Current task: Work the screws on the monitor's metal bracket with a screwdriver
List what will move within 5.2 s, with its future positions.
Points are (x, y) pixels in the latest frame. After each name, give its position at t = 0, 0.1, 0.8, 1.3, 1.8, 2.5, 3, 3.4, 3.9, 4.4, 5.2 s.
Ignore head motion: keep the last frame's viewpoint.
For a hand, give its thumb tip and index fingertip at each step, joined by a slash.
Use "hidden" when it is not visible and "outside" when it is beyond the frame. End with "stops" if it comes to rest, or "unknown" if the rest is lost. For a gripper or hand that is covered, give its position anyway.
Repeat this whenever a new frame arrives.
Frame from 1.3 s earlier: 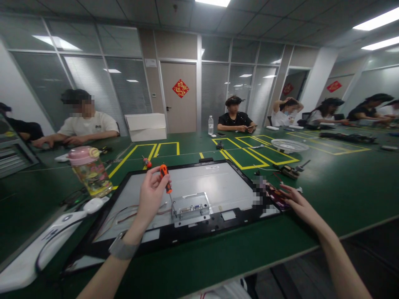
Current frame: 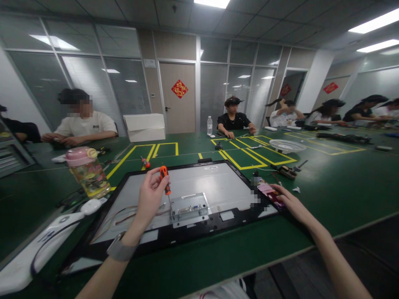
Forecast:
orange and black screwdriver: (166, 186) (166, 186) (167, 186) (173, 191) (174, 192) (176, 193) (175, 196) (173, 196) stops
left hand: (170, 176)/(162, 171) (170, 176)/(162, 171) (169, 177)/(163, 167) (177, 185)/(170, 176) (177, 186)/(172, 176) (178, 189)/(176, 178) (175, 187)/(175, 181) (168, 184)/(173, 180) (171, 183)/(174, 180) (169, 181)/(172, 179) (169, 180)/(174, 176)
right hand: (276, 195)/(269, 186) (275, 194)/(267, 186) (274, 194)/(267, 185) (273, 194)/(267, 185) (273, 194)/(267, 185) (273, 195)/(268, 186) (276, 193)/(271, 187) (275, 194)/(271, 187) (275, 194)/(271, 187) (272, 194)/(267, 191) (233, 209)/(236, 213)

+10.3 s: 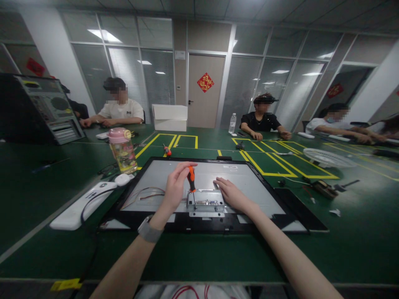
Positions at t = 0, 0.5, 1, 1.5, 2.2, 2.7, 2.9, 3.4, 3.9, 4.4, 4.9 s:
left hand: (190, 166)/(195, 166) (188, 167)/(195, 162) (193, 169)/(197, 163) (197, 170)/(198, 165) (189, 167)/(197, 164) (191, 168)/(198, 166) (194, 169)/(197, 168) (190, 166)/(197, 168) (192, 168)/(196, 170) (192, 168)/(197, 164) (188, 166)/(194, 167)

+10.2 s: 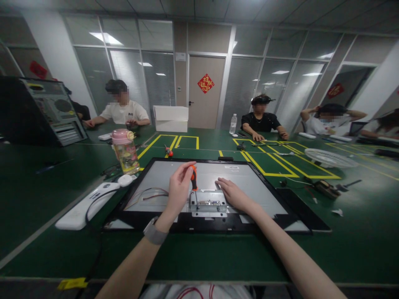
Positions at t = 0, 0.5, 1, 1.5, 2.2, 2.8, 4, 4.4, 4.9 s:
orange and black screwdriver: (195, 185) (196, 187) (194, 185) (194, 185) (197, 184) (206, 185) (221, 187) (213, 186) (215, 187)
left hand: (193, 167)/(196, 164) (195, 169)/(199, 168) (193, 166)/(196, 165) (192, 168)/(197, 162) (199, 174)/(202, 164) (205, 177)/(202, 168) (228, 174)/(233, 170) (212, 167)/(218, 170) (216, 168)/(219, 168)

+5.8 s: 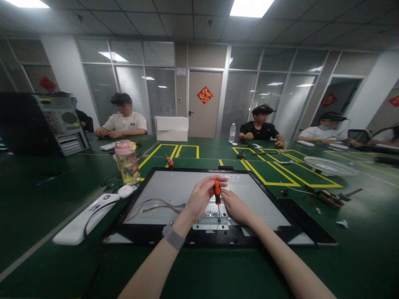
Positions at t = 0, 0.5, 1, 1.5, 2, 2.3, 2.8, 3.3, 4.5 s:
left hand: (218, 180)/(223, 182) (218, 182)/(222, 181) (213, 179)/(217, 178) (214, 182)/(220, 176) (212, 181)/(219, 173) (219, 185)/(222, 178) (215, 183)/(220, 176) (220, 185)/(222, 181) (215, 182)/(222, 179)

